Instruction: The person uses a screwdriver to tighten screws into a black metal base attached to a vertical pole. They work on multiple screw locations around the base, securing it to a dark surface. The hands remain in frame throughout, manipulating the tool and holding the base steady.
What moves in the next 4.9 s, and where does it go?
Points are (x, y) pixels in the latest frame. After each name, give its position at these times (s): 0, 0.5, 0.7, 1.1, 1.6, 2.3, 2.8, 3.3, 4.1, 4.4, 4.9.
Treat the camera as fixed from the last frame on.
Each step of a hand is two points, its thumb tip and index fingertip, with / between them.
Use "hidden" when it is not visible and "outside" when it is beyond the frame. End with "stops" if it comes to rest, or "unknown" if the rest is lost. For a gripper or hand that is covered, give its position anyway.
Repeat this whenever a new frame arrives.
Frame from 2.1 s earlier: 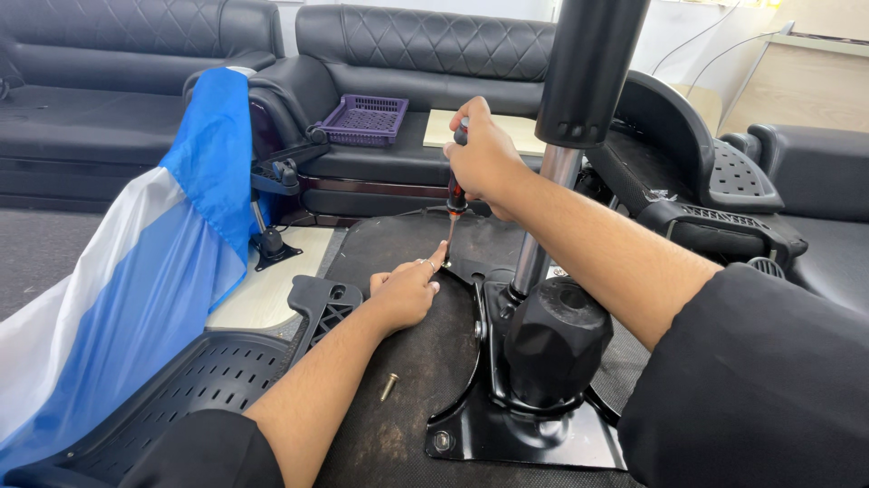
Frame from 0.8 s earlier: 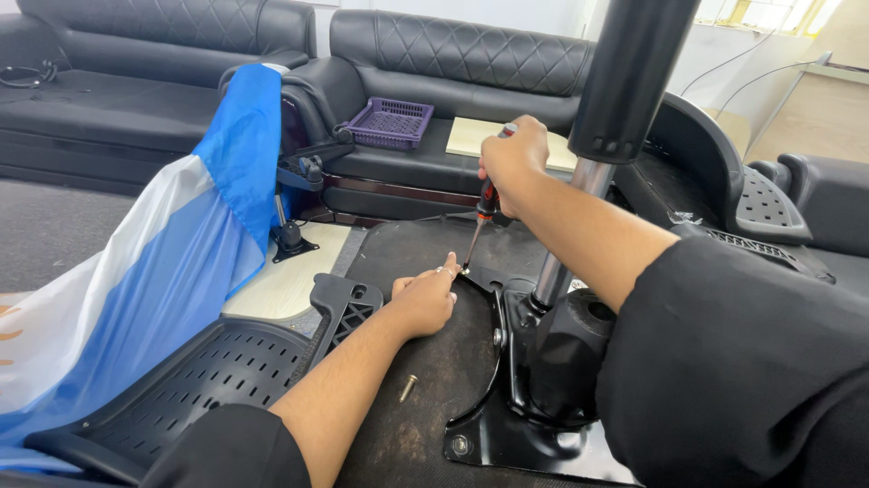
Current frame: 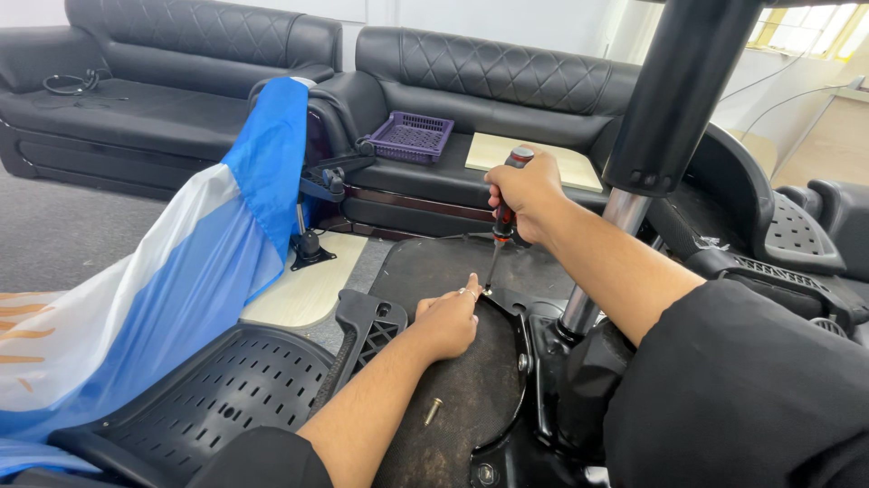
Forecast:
red and black screwdriver: (505, 220) (515, 221) (514, 222) (509, 223) (499, 218) (500, 227) (506, 234) (742, 268) (688, 256) (670, 260) (659, 248)
left hand: (471, 320)/(471, 277) (470, 320)/(475, 279) (469, 320)/(473, 278) (465, 320)/(472, 277) (463, 321)/(472, 275) (457, 322)/(470, 279) (466, 319)/(470, 278) (476, 322)/(485, 292) (567, 310)/(579, 277) stops
right hand: (485, 177)/(495, 174) (500, 194)/(532, 161) (509, 199)/(526, 197) (504, 199)/(509, 190) (480, 201)/(479, 183) (502, 214)/(494, 205) (501, 235)/(495, 207) (794, 257)/(805, 201) (711, 236)/(733, 204) (686, 239)/(706, 208) (661, 183)/(678, 196)

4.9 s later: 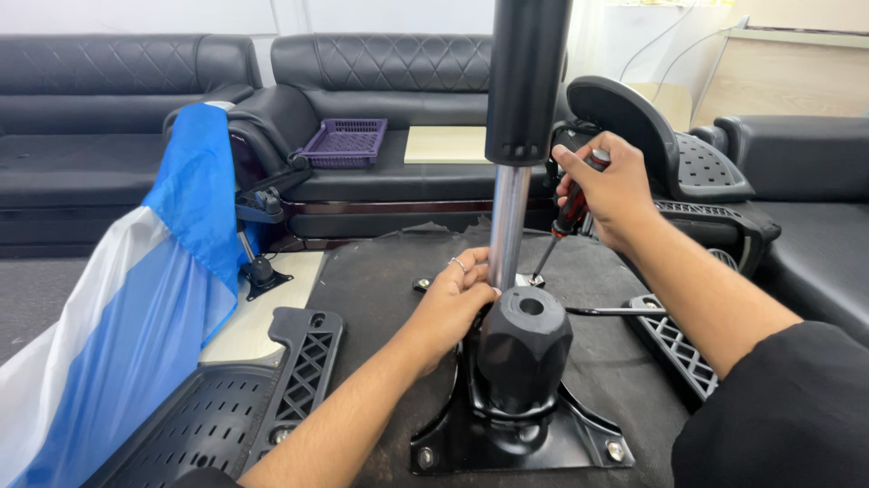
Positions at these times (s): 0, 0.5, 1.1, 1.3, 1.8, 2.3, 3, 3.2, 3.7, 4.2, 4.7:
red and black screwdriver: (570, 213) (595, 220) (557, 208) (548, 211) (565, 210) (547, 207) (567, 205) (562, 205) (553, 210) (563, 207) (553, 214)
right hand: (561, 152)/(579, 161) (610, 165)/(625, 173) (560, 138)/(560, 158) (539, 144)/(544, 165) (570, 146)/(580, 158) (549, 136)/(542, 156) (587, 126)/(584, 156) (574, 123)/(567, 146) (563, 135)/(559, 158) (580, 127)/(573, 150) (564, 146)/(555, 167)

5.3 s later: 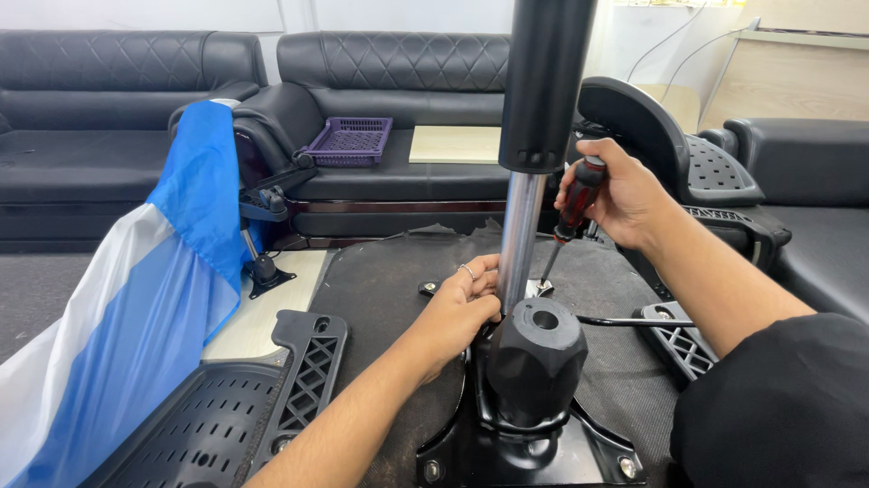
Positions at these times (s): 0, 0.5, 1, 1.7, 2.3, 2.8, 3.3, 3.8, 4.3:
red and black screwdriver: (570, 217) (593, 223) (623, 237) (654, 352) (666, 365) (663, 372) (675, 394) (681, 406) (718, 385)
left hand: (495, 306)/(515, 262) (499, 305)/(517, 259) (517, 295)/(518, 251) (526, 305)/(512, 253) (507, 312)/(487, 285) (457, 461)/(450, 429) (405, 459)/(422, 425) (472, 316)/(472, 310) (599, 373)/(571, 306)
right hand: (589, 145)/(577, 174) (623, 154)/(622, 181) (643, 131)/(630, 181) (573, 397)/(545, 311) (580, 398)/(552, 316) (572, 406)/(544, 315) (566, 401)/(545, 315) (560, 395)/(542, 323) (613, 303)/(600, 291)

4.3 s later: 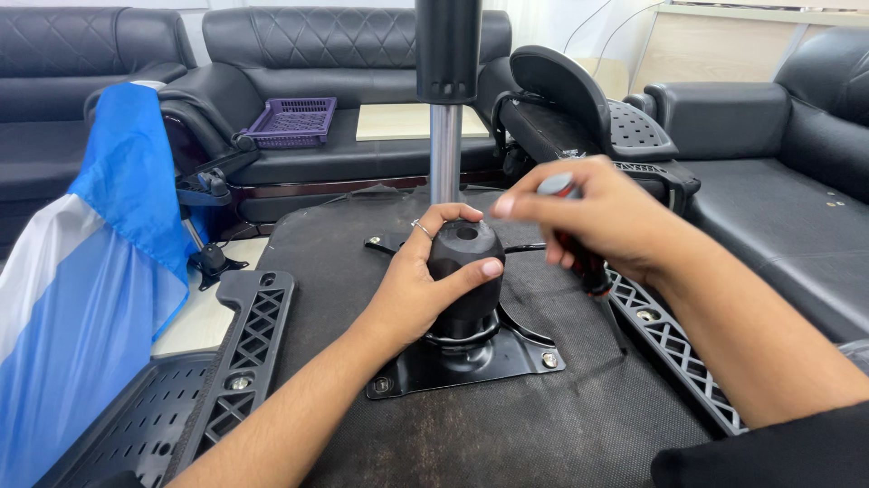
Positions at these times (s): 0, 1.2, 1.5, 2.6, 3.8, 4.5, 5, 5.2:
red and black screwdriver: (589, 268) (616, 270) (615, 268) (608, 272) (626, 287) (626, 266) (621, 278) (619, 278)
left hand: (497, 266)/(480, 221) (541, 356)/(550, 346) (542, 363)/(549, 346) (542, 357)/(546, 347) (546, 359)/(549, 349) (543, 365)/(540, 353) stops
right hand: (507, 210)/(504, 208) (635, 170)/(645, 187) (628, 159)/(649, 181) (641, 193)/(641, 195) (689, 191)/(675, 221) (676, 154)/(666, 178) (669, 174)/(669, 203) (663, 178)/(664, 206)

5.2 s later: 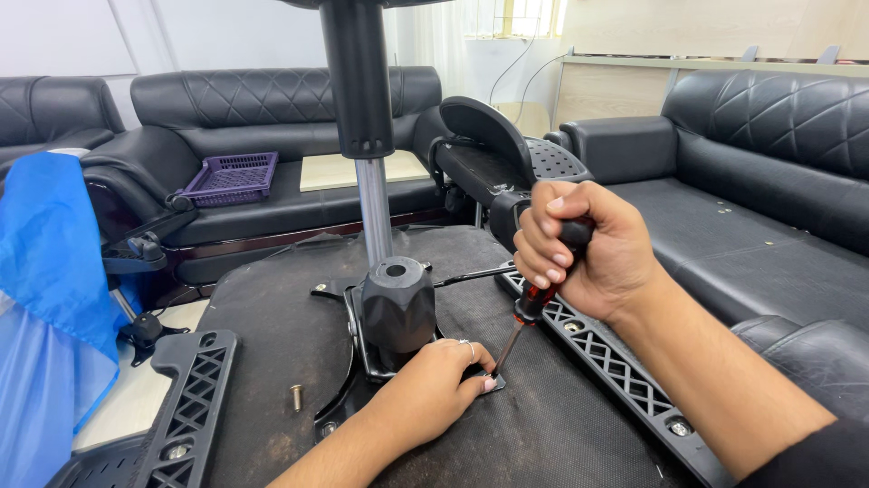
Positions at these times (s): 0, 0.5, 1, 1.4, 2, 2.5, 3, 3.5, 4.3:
red and black screwdriver: (538, 291) (536, 282) (540, 293) (537, 282) (513, 297) (517, 276) (513, 294) (531, 286) (544, 279)
right hand: (561, 198)/(565, 223) (564, 168)/(552, 205) (567, 183)/(576, 230) (550, 176)/(550, 193) (522, 207)/(510, 218) (541, 175)/(516, 187) (517, 178)/(521, 215) (546, 173)/(547, 198) (561, 171)/(551, 191)

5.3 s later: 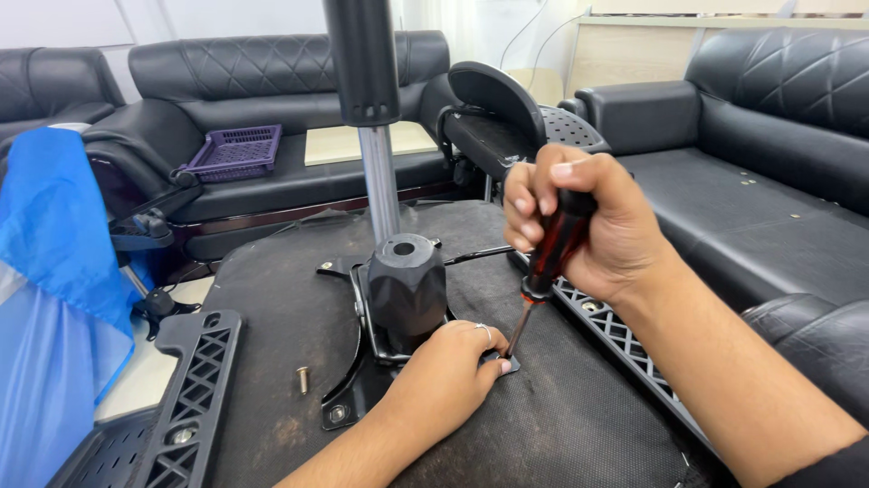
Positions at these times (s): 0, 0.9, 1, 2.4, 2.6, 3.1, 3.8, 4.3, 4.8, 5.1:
red and black screwdriver: (546, 266) (524, 272) (517, 276) (529, 268) (522, 255) (547, 259) (534, 262) (543, 258) (551, 268) (532, 300)
left hand: (510, 368)/(500, 353) (514, 360)/(488, 367) (513, 362)/(493, 363) (510, 380)/(507, 363) (509, 377)/(506, 360) (511, 362)/(505, 356) (507, 366)/(502, 358) stops
right hand: (561, 166)/(559, 201) (526, 178)/(510, 211) (523, 190)/(504, 200) (542, 147)/(509, 178) (524, 139)/(499, 143) (578, 136)/(570, 177) (558, 150)/(546, 187) (560, 141)/(548, 162) (572, 140)/(578, 180) (553, 170)/(591, 232)

